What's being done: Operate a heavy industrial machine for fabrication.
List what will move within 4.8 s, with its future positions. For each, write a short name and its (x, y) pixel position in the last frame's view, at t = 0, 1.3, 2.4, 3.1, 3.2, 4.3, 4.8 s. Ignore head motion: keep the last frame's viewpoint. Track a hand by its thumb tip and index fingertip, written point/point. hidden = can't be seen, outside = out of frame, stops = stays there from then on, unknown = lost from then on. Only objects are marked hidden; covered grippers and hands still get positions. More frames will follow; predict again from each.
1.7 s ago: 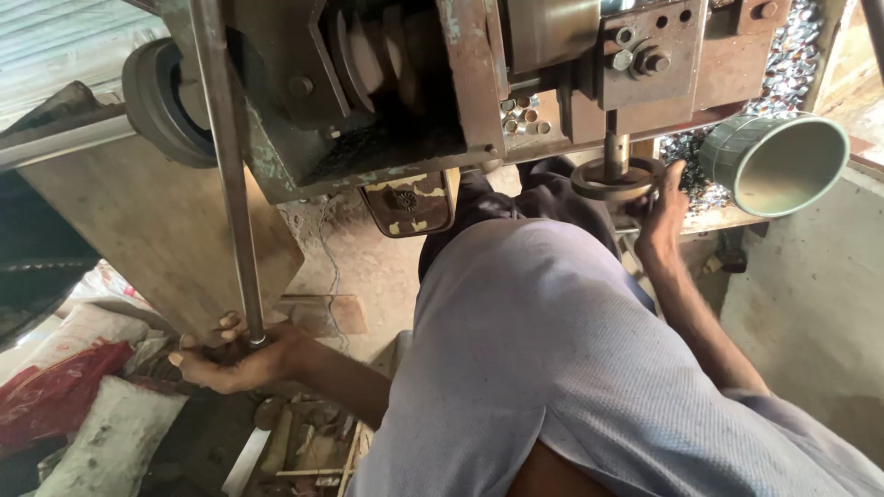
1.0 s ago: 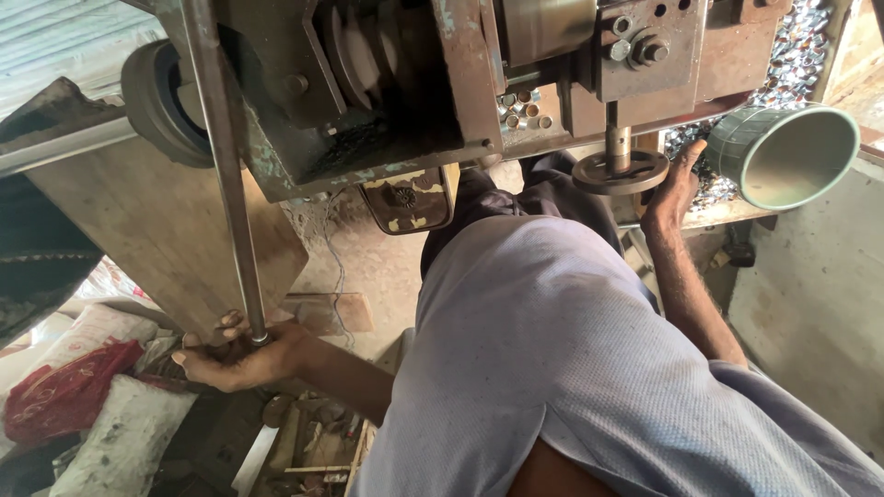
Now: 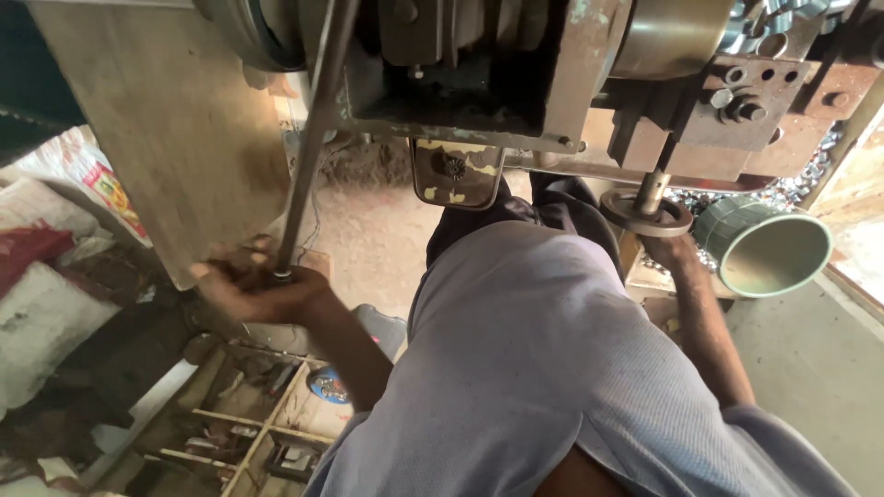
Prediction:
round metal handwheel: (645, 213) (629, 205) (618, 201) (631, 205) (634, 207) (621, 204) (619, 201)
long steel lever: (314, 131) (257, 90) (268, 86) (269, 79) (273, 75) (271, 76) (259, 78)
left hand: (195, 275)/(220, 251) (243, 256)/(176, 293) (253, 251)/(180, 295) (261, 245)/(179, 289) (248, 257)/(177, 285) (247, 250)/(175, 289) (240, 257)/(169, 294)
right hand: (634, 217)/(628, 209) (716, 199)/(657, 210) (611, 211)/(606, 203) (694, 208)/(647, 217) (713, 206)/(661, 219) (619, 248)/(603, 226) (583, 216)/(579, 209)

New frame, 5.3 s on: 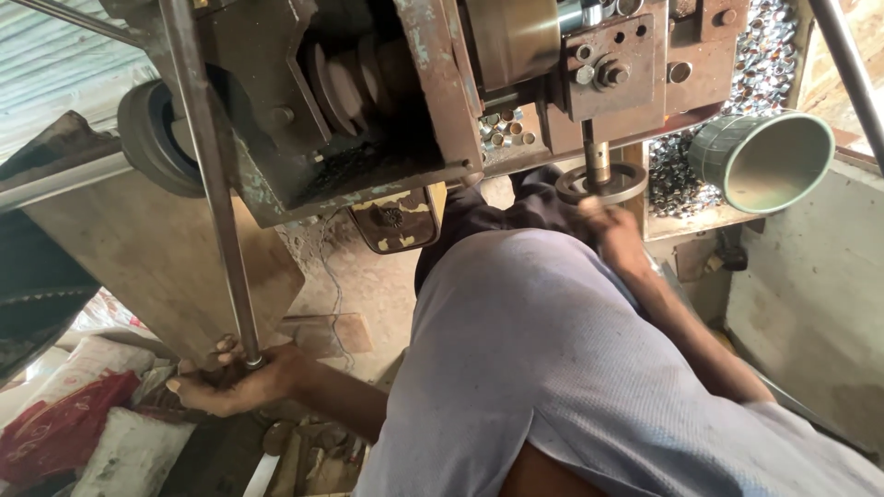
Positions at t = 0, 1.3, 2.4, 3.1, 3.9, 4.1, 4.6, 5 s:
round metal handwheel: (601, 184) (600, 182) (597, 180) (602, 178) (603, 174) (596, 167) (577, 168) (578, 191)
long steel lever: (214, 182) (216, 186) (211, 187) (213, 187) (246, 213) (261, 211) (288, 186) (299, 199)
left hand: (245, 331)/(176, 384) (244, 328)/(177, 381) (240, 336)/(171, 381) (242, 336)/(173, 384) (214, 361)/(225, 330) (239, 340)/(262, 328) (351, 284)/(318, 262) (363, 258)/(302, 229)
right hand: (581, 208)/(576, 205) (596, 212)/(588, 211) (651, 169)/(615, 177) (671, 158)/(624, 173) (621, 188)/(611, 189) (584, 208)/(568, 204) (623, 184)/(626, 181) (662, 86)/(674, 50)

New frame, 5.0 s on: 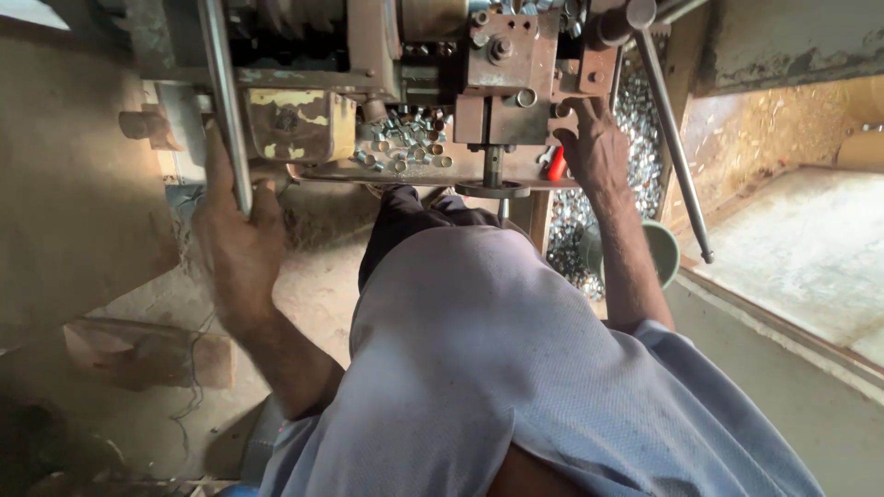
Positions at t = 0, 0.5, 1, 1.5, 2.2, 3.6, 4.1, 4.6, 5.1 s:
long steel lever: (224, 86) (265, 96) (240, 103) (229, 93) (225, 84) (233, 108) stops
small metal ring: (525, 98) (525, 98) (523, 88) (520, 78) (547, 65) hidden hidden hidden hidden
left hand: (273, 172)/(215, 122) (294, 181)/(245, 132) (284, 191)/(213, 133) (278, 171)/(218, 135) (279, 190)/(220, 133) (274, 186)/(225, 147) (274, 192)/(223, 149) (272, 197)/(221, 147) (280, 189)/(224, 145)
right hand: (557, 136)/(568, 109) (580, 114)/(583, 96) (509, 100)/(517, 79) (518, 93)/(541, 58) (532, 69)/(543, 54) (520, 18)/outside (500, 24)/outside stops

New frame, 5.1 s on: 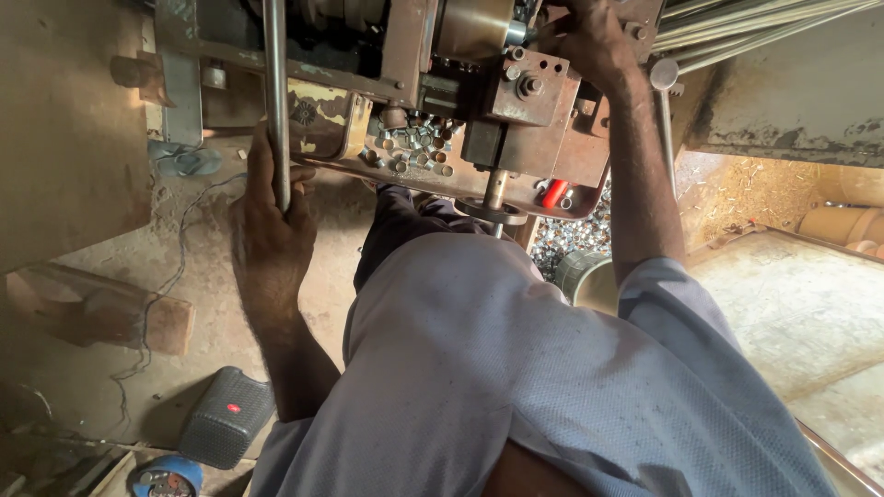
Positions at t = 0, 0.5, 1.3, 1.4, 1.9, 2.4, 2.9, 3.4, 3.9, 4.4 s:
long steel lever: (278, 86) (280, 83) (277, 54) (275, 46) (258, 42) (247, 34) (240, 39) (242, 43) (247, 54) (244, 55)
left hand: (306, 172)/(257, 119) (299, 182)/(259, 121) (297, 195)/(260, 129) (296, 195)/(261, 131) (295, 192)/(260, 130) (292, 201)/(257, 133) stops
right hand: (541, 33)/outside (534, 28)/(528, 2) outside outside unknown

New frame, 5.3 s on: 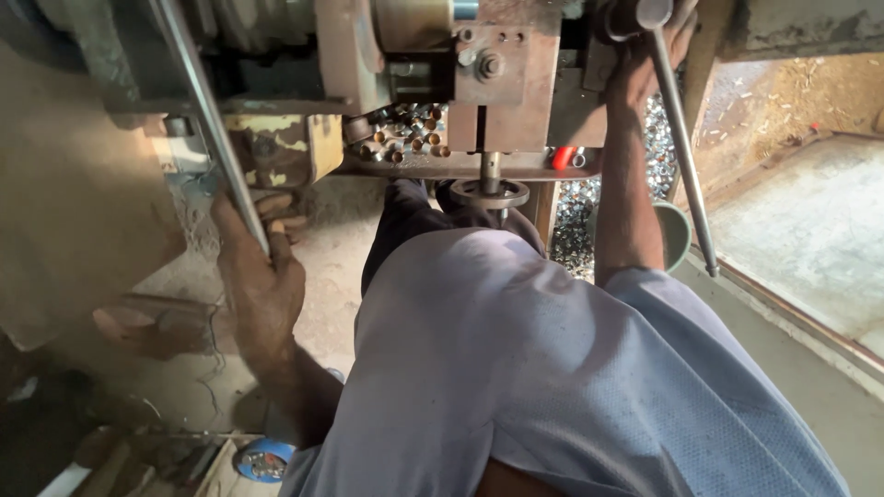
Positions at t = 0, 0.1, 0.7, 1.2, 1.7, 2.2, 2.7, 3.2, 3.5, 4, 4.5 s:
long steel lever: (207, 113) (217, 124) (227, 157) (226, 149) (237, 139) (235, 133) (213, 121) (196, 134) (183, 142) (159, 160) (186, 127)
left hand: (277, 228)/(229, 170) (276, 231)/(230, 172) (276, 230)/(226, 178) (268, 239)/(221, 184) (276, 241)/(241, 184) (274, 242)/(238, 182) (257, 228)/(195, 174) (216, 238)/(159, 204) (228, 222)/(172, 210) (209, 184)/(147, 183) (262, 192)/(236, 197)
right hand: (654, 37)/(654, 14) (644, 52)/(647, 26) (438, 173)/(418, 149) (442, 114)/(443, 107) (446, 90)/(450, 75) (457, 81)/(455, 60) (410, 172)/(416, 158) (422, 188)/(423, 171) (491, 156)/(501, 127) (520, 140)/(526, 114) (526, 159)/(532, 130)

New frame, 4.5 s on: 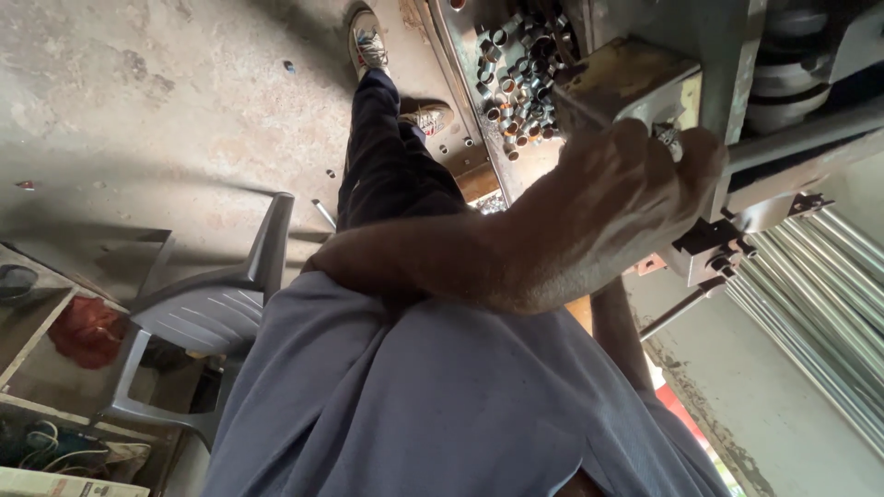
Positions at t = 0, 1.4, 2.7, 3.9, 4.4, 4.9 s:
long steel lever: (801, 142) (789, 78) (793, 86) hidden (533, 69) (558, 29)
left hand: (667, 169)/(664, 148) (666, 140)/(639, 100) (657, 162)/(657, 101) (557, 120)/(566, 98) (527, 85)/(525, 86) (529, 47)/(586, 27)
right hand: (570, 219)/(589, 209) (593, 214)/(609, 203) (600, 219)/(613, 208) (539, 166)/(558, 166) (511, 147)/(542, 152) (496, 146)/(525, 135)

